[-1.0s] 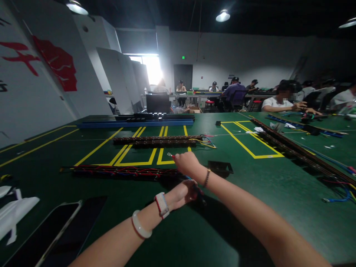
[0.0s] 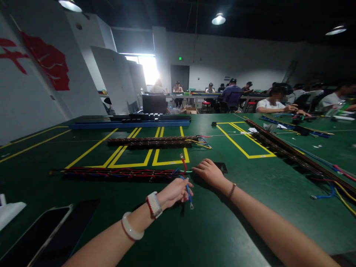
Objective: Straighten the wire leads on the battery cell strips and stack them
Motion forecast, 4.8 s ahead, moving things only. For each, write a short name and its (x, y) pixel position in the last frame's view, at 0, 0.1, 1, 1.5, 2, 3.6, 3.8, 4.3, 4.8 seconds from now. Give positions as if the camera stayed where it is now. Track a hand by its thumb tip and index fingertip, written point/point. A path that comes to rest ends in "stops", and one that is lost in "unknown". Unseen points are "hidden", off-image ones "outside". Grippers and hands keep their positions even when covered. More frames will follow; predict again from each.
left hand: (189, 178)/(191, 187) (190, 178)/(190, 190) (192, 181)/(189, 192) (191, 181)/(191, 191) (190, 180)/(196, 185) (194, 187)/(195, 186) (193, 183)/(194, 187) (191, 178)/(191, 185) (190, 180)/(191, 185)
right hand: (198, 173)/(193, 170) (198, 173)/(193, 170) (183, 172)/(181, 154) (201, 168)/(195, 159) (199, 177)/(194, 172) (195, 187)/(196, 181) (195, 181)/(197, 177) (195, 168)/(196, 168) (191, 174)/(190, 170)

